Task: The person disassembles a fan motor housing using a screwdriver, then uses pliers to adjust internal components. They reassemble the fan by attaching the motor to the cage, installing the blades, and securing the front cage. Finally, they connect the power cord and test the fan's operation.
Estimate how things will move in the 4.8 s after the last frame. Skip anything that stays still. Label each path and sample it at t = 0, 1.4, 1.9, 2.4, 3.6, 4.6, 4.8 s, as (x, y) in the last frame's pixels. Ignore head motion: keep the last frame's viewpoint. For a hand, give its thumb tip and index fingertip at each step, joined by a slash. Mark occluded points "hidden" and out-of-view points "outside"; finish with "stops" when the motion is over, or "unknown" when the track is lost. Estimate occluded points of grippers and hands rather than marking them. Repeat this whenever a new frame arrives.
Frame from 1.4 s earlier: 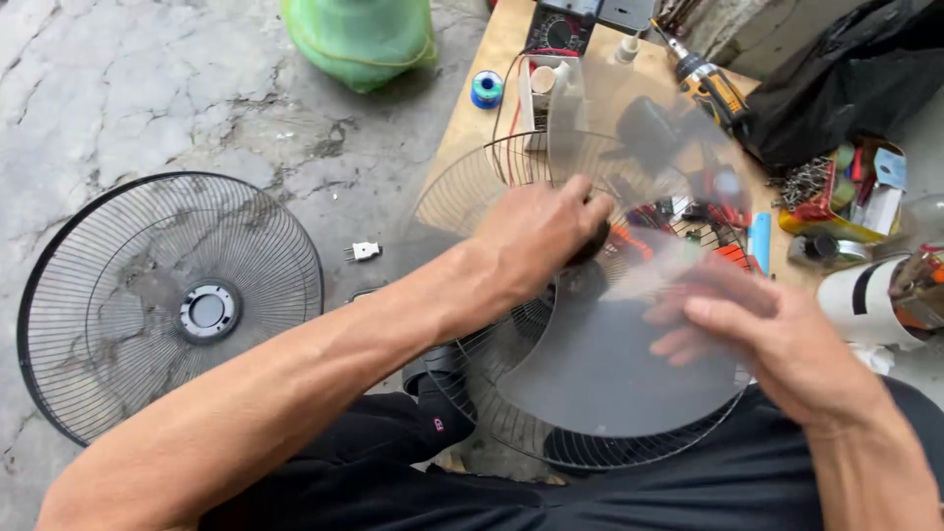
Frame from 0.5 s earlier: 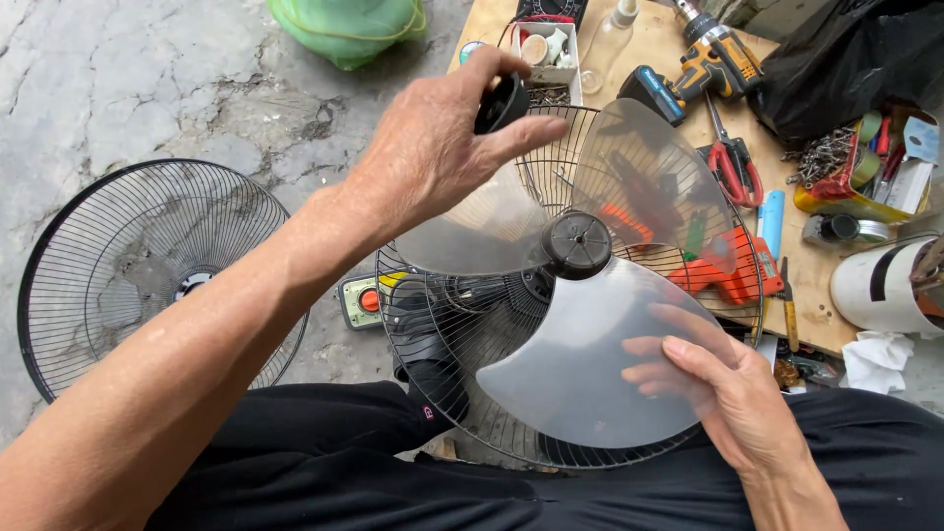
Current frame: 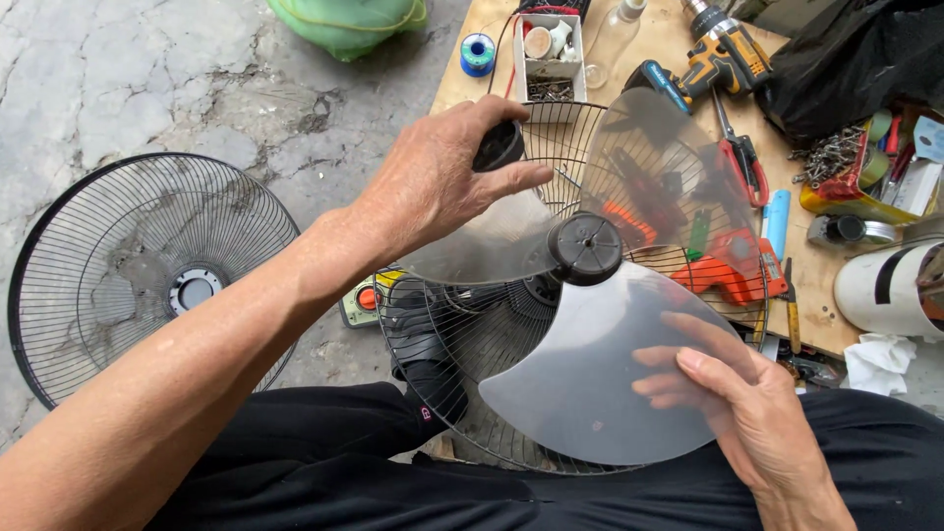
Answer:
translucent three-blade fan propeller: (586, 248) (632, 231) (598, 248) (627, 235) (583, 246) (570, 242) (595, 246)
black round blade cap: (499, 145) hidden hidden (410, 305) hidden hidden hidden
left hand: (544, 177)/(528, 118) (516, 243)/(546, 209) (571, 256)/(564, 260) (390, 245)/(424, 240) (574, 230)/(514, 265) (561, 244)/(556, 208) (578, 265)/(571, 208)
right hand: (685, 359)/(662, 322) (739, 358)/(720, 315) (714, 360)/(695, 321) (816, 240)/(777, 240) (692, 188)/(686, 196) (618, 346)/(599, 327) (645, 355)/(626, 333)

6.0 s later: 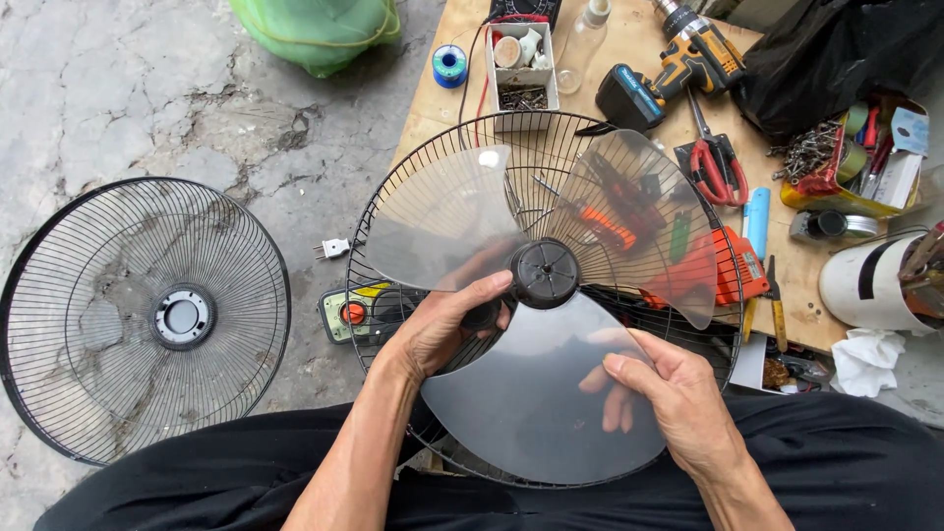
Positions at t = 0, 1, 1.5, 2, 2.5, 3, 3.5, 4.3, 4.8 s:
black round blade cap: (481, 313) (483, 295) (478, 304) (483, 295) (510, 313) (542, 334) (587, 268) (538, 272) (537, 270)
left hand: (508, 276)/(527, 245) (508, 261)/(528, 274) (506, 277)/(518, 275) (513, 269)/(532, 241) (482, 295)/(457, 285) (531, 308)/(540, 270) (543, 312)/(516, 233) (543, 308)/(519, 249) (543, 308)/(519, 250)
right hand: (608, 361)/(588, 351) (609, 349)/(589, 343) (600, 355)/(585, 358) (604, 346)/(584, 343) (590, 351)/(573, 343) (570, 386)/(574, 306) (581, 282)/(578, 249) (542, 288)/(532, 248) (513, 275)/(576, 265)

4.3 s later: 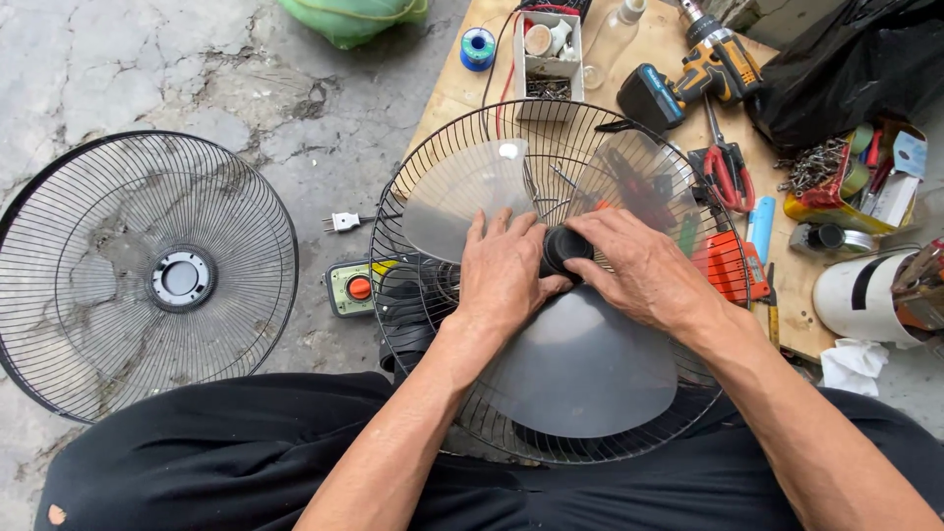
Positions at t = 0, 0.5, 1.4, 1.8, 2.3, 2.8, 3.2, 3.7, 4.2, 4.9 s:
right hand: (570, 265)/(563, 226) (544, 250)/(604, 245) (577, 268)/(547, 223) (582, 220)/(556, 175) (567, 270)/(549, 229) (579, 232)/(563, 197) (553, 245)/(571, 215) (571, 225)/(553, 185) (571, 202)/(559, 179) (559, 265)/(581, 234)

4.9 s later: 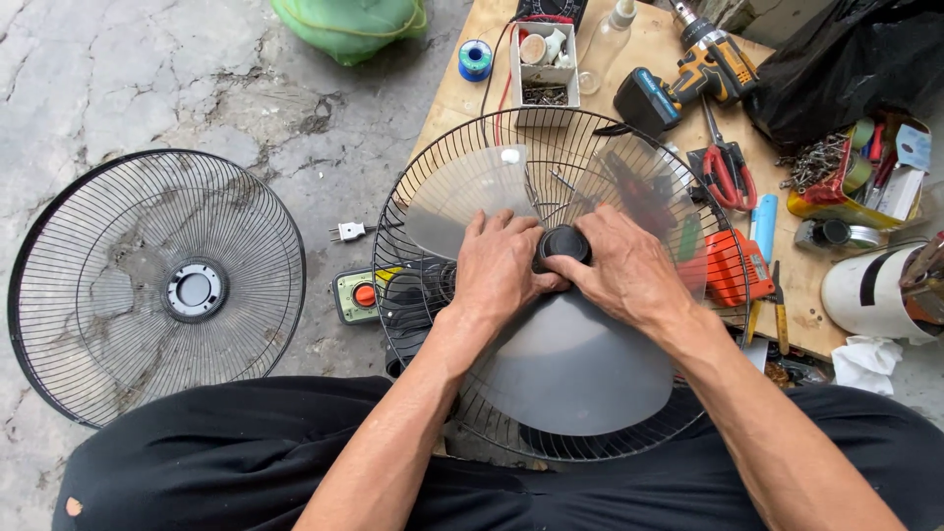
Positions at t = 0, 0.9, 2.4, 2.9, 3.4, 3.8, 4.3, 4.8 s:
translucent three-blade fan propeller: (562, 254) (561, 263) (571, 266) (545, 280) (327, 119) outside outside outside
black round blade cap: (565, 246) (562, 249) (575, 256) (547, 269) (310, 107) outside outside outside
black fan body with rear wire cage: (558, 283) (558, 283) (555, 277) (542, 279) (382, 126) outside outside outside
left hand: (560, 280)/(544, 233) (644, 404)/(617, 341) (407, 213)/(377, 227) (347, 268)/(371, 280) (114, 280)/(197, 248) (144, 77)/(209, 89) (241, 19)/(275, 47) (262, 25)/(278, 51)
right hand: (554, 264)/(575, 233) (540, 255)/(589, 236) (646, 233)/(656, 210) (722, 295)/(708, 284) (583, 6)/outside outside outside outside

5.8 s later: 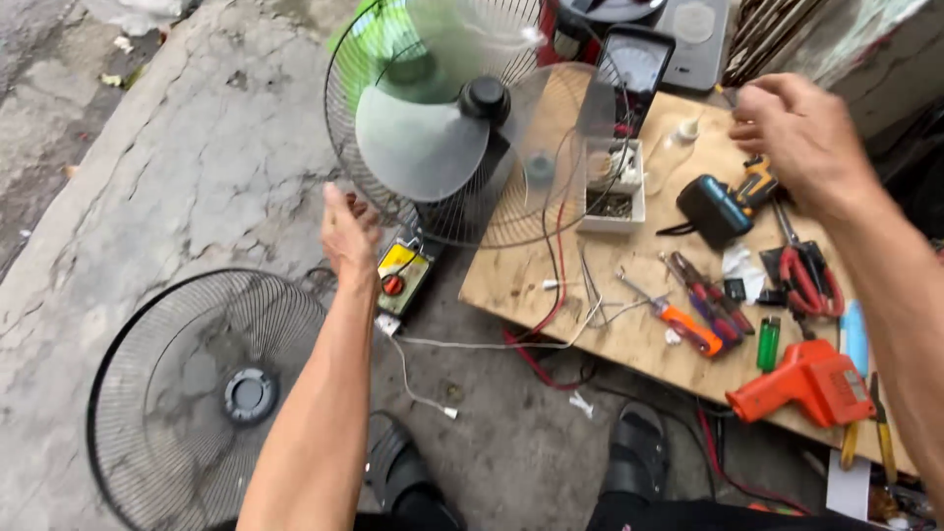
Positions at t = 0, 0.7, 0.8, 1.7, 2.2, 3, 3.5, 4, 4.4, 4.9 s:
white plug with black power cord: (386, 323) (386, 323) (386, 323) (386, 323) (392, 323) (568, 383) (795, 462) (730, 500) (711, 424) (764, 482)
thin white wire: (501, 345) (480, 376) (488, 363) (507, 380) (501, 381) (500, 357) stops
red and black test leads: (524, 342) (577, 355) (585, 353) (587, 408) (578, 419) (583, 360) stops
left hand: (333, 190)/(359, 198) (578, 381)/(573, 370) (595, 377)/(589, 366) (359, 289)/(349, 289) (370, 273)/(360, 290) (429, 371)/(445, 365) (739, 403)/(737, 391) (529, 380)/(526, 374) (713, 442)/(707, 418) (767, 489)/(752, 468)
right hand: (744, 94)/(739, 95) (599, 418)/(589, 387) (581, 430)/(569, 380) (597, 399)/(578, 411) (589, 408)/(569, 418) (619, 338)/(642, 380) (757, 437)/(749, 407) (687, 484)/(696, 461) (719, 453)/(732, 419) (714, 516)/(732, 507)

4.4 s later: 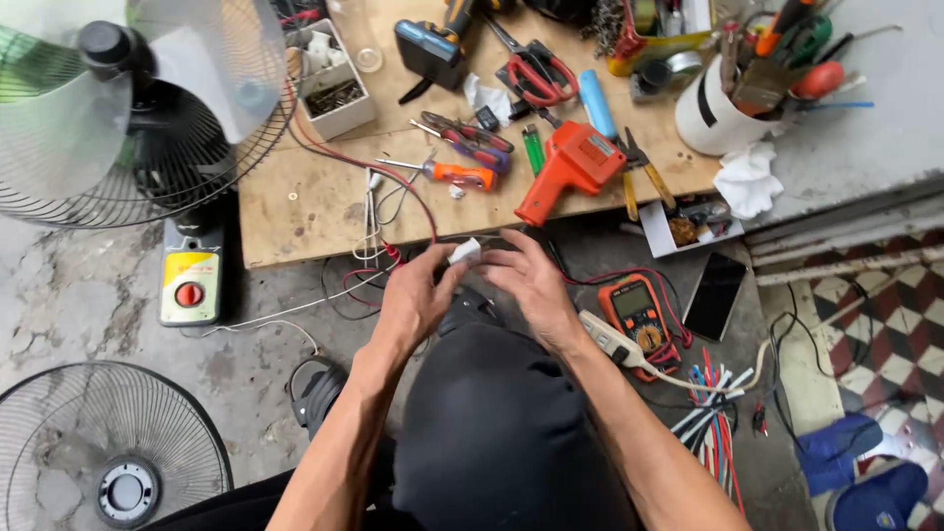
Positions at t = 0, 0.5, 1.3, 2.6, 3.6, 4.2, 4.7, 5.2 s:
black fan body with rear wire cage: (155, 118) (155, 118) (155, 118) (155, 118) (155, 118) (155, 118) (155, 118) (130, 107)
white plug with black power cord: (465, 252) (529, 273) (550, 303) hidden hidden hidden hidden hidden
thin white wire: (310, 305) (310, 305) (310, 305) (310, 305) (272, 308) (237, 319) (250, 320) (216, 323)
red and black test leads: (392, 260) (392, 260) (392, 260) (392, 260) (383, 261) (365, 272) (363, 269) (292, 276)
left hand: (469, 266)/(466, 248) (532, 277)/(527, 268) (556, 306)/(553, 292) (158, 369)/(168, 366) (226, 319)/(230, 323) (205, 334)/(207, 332) (211, 339)/(222, 329) (206, 337)/(222, 345)
right hand: (495, 272)/(504, 238) (569, 323)/(578, 308) (583, 326)/(574, 313) (504, 328)/(488, 296) (376, 280)/(376, 279) (369, 284)/(370, 284) (378, 279)/(379, 278) (166, 229)/(171, 219)

